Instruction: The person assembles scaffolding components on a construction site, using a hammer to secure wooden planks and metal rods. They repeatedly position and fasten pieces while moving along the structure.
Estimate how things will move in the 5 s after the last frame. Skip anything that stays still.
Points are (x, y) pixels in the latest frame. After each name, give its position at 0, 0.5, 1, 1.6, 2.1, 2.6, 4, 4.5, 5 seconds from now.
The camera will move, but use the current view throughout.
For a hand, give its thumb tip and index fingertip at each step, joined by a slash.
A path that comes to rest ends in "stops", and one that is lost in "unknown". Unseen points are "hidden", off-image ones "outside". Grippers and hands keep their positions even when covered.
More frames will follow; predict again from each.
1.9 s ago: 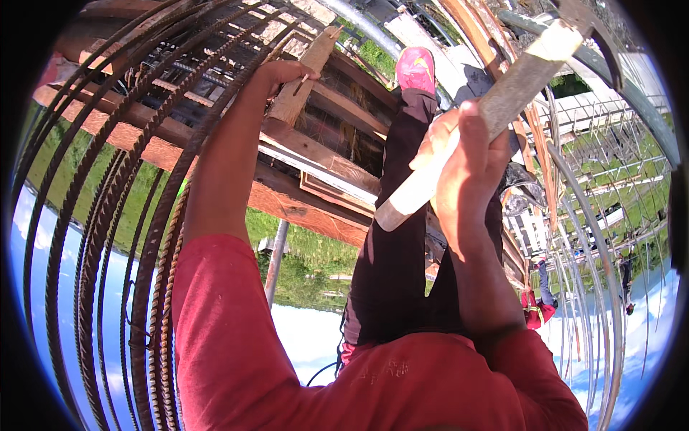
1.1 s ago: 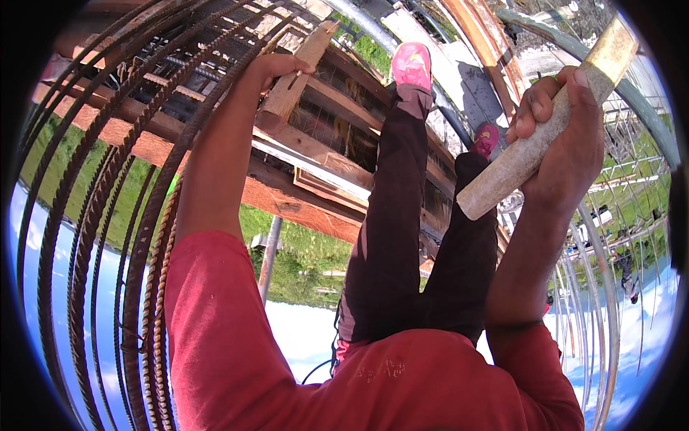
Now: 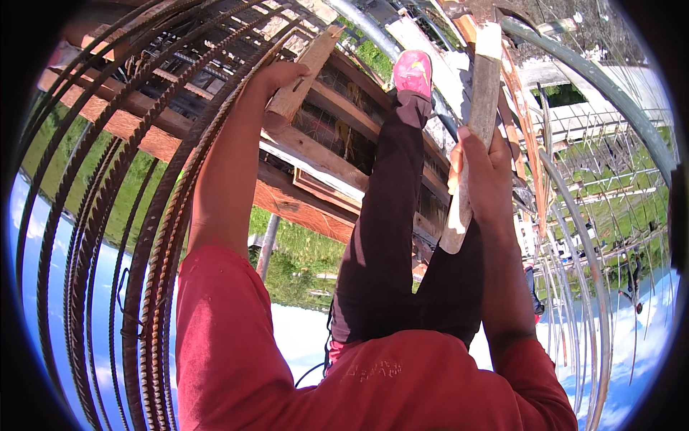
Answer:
claw hammer with pale wooden handle: (481, 108) (435, 121) (354, 109) (403, 57) (470, 35) (483, 25) (375, 62) (384, 69) (448, 96)
left hand: (312, 73)/(304, 78) (300, 123)/(264, 105) (299, 124)/(274, 103) (297, 117)/(270, 104) (296, 116)/(268, 106) (295, 116)/(267, 105) (297, 115)/(267, 105) (300, 116)/(270, 104) (298, 118)/(270, 100)
right hand: (460, 127)/(460, 134) (431, 149)/(431, 150) (351, 86)/(346, 98) (387, 72)/(391, 78) (445, 47)/(442, 55) (464, 29)/(458, 34) (375, 77)/(373, 86) (383, 92)/(388, 94) (434, 151)/(438, 149)

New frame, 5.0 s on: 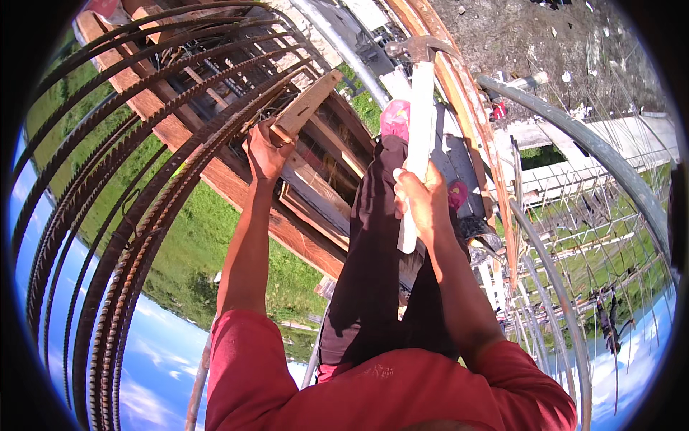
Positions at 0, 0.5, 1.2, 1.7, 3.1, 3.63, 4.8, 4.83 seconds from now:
claw hammer with pale wooden handle: (420, 129) (411, 143) (563, 128) (528, 133) (496, 206) (474, 223) (451, 298) (449, 300)
left hand: (295, 140)/(275, 120) (293, 142)/(273, 120) (295, 138)/(271, 117) (291, 138)/(264, 109) (277, 134)/(260, 122) (542, 98)/(537, 21) (593, 109)/(581, 59) (579, 110)/(567, 59)
right hand: (404, 173)/(409, 173) (397, 177)/(401, 175) (485, 102)/(488, 105) (443, 114)/(445, 123) (486, 243)/(487, 242) (465, 256)/(468, 254) (437, 303)/(436, 304) (436, 303)/(435, 305)

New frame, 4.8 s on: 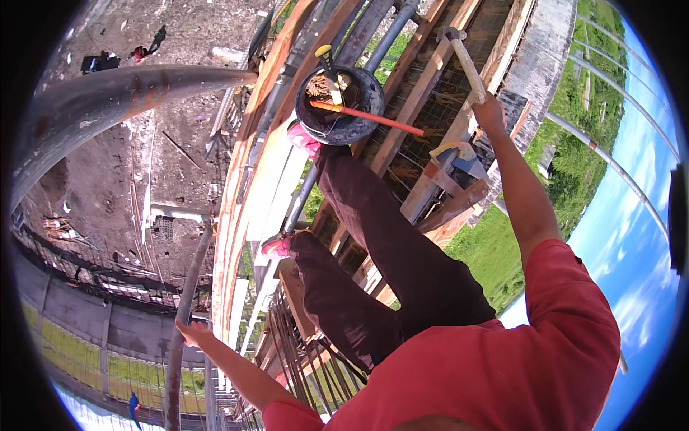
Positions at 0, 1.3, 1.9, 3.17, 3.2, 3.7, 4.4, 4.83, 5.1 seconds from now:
claw hammer with pale wooden handle: (467, 66) (478, 82) (485, 81) (455, 87) (454, 86) (443, 80) stops
left hand: (174, 315)/(185, 334) (340, 129)/(346, 122) (354, 108)/(352, 108) (311, 111)/(304, 119) (310, 112)/(303, 120) (229, 172)/(230, 175) (130, 194)/(112, 195) (134, 137)/(108, 136) (124, 110)/(99, 114)
right hand: (472, 103)/(481, 94) (472, 112)/(484, 103) (473, 112)/(485, 105) (458, 116)/(470, 100) (458, 116)/(469, 99) (452, 113)/(459, 95) (456, 110)/(463, 92) (457, 111)/(465, 91) (452, 111)/(458, 93)

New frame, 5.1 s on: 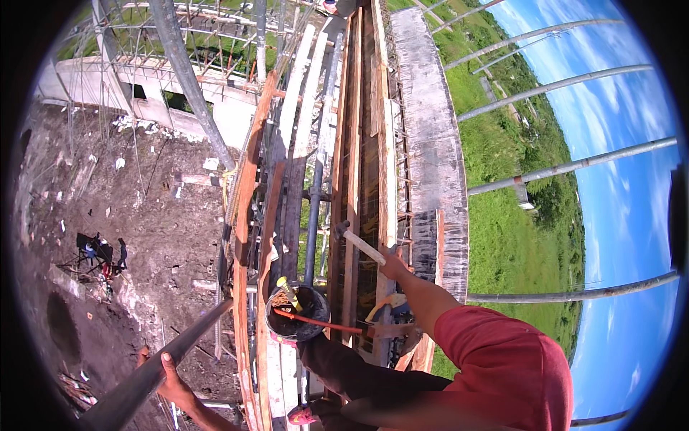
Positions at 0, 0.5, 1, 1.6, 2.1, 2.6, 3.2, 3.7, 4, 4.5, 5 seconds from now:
claw hammer with pale wooden handle: (364, 247) (345, 267) (354, 300) (367, 301) (357, 314) (361, 312) (360, 311) (357, 312) (358, 314) (377, 326) (422, 253)
left hand: (163, 355)/(143, 350) (151, 361)/(136, 359) (153, 357)/(137, 353) (155, 352)/(141, 349) (156, 352)/(139, 349) (156, 352)/(142, 350) (156, 354)/(141, 352) (158, 354)/(140, 353) (160, 350)/(143, 349) (153, 338)/(146, 338) (83, 353)/(78, 344)
right hand: (379, 268)/(378, 250) (371, 288)/(367, 269) (386, 317)/(378, 301) (394, 325)/(391, 312) (382, 336)/(384, 325) (387, 334)/(388, 321) (386, 331)/(387, 318) (384, 332)/(382, 319) (384, 335)/(384, 322) (405, 346)/(401, 333) (410, 270)/(414, 272)

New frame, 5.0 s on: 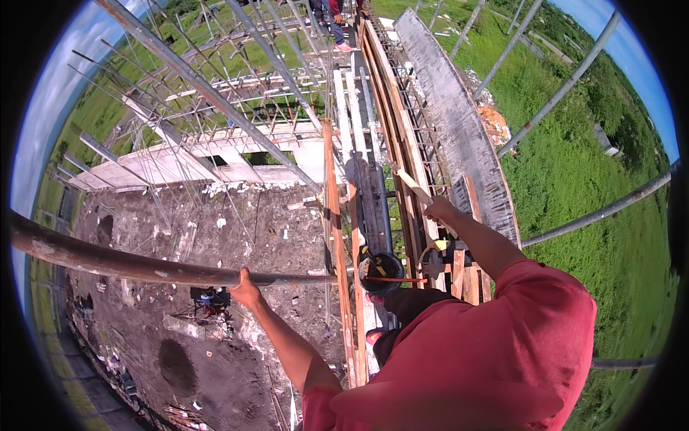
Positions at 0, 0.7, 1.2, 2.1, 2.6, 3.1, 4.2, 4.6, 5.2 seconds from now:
claw hammer with pale wooden handle: (428, 201) (423, 187) (450, 266) (442, 266) (445, 264) (443, 266) (443, 273) stops
right hand: (423, 214)/(428, 215) (415, 194)/(421, 198) (457, 285)/(462, 283) (453, 286)/(457, 283) (454, 284)/(459, 282) (450, 285)/(456, 283) (448, 292)/(454, 292) stops

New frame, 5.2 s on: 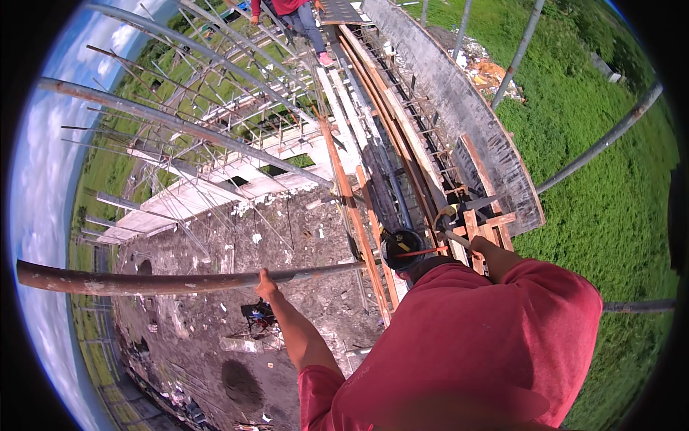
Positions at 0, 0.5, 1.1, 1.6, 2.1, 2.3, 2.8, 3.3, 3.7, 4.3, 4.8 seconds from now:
left hand: (263, 268)/(261, 274) (263, 268)/(262, 275) (264, 268)/(262, 275) (263, 268)/(259, 275) (264, 270)/(263, 277) (257, 270)/(255, 279) (225, 270)/(223, 276) stops

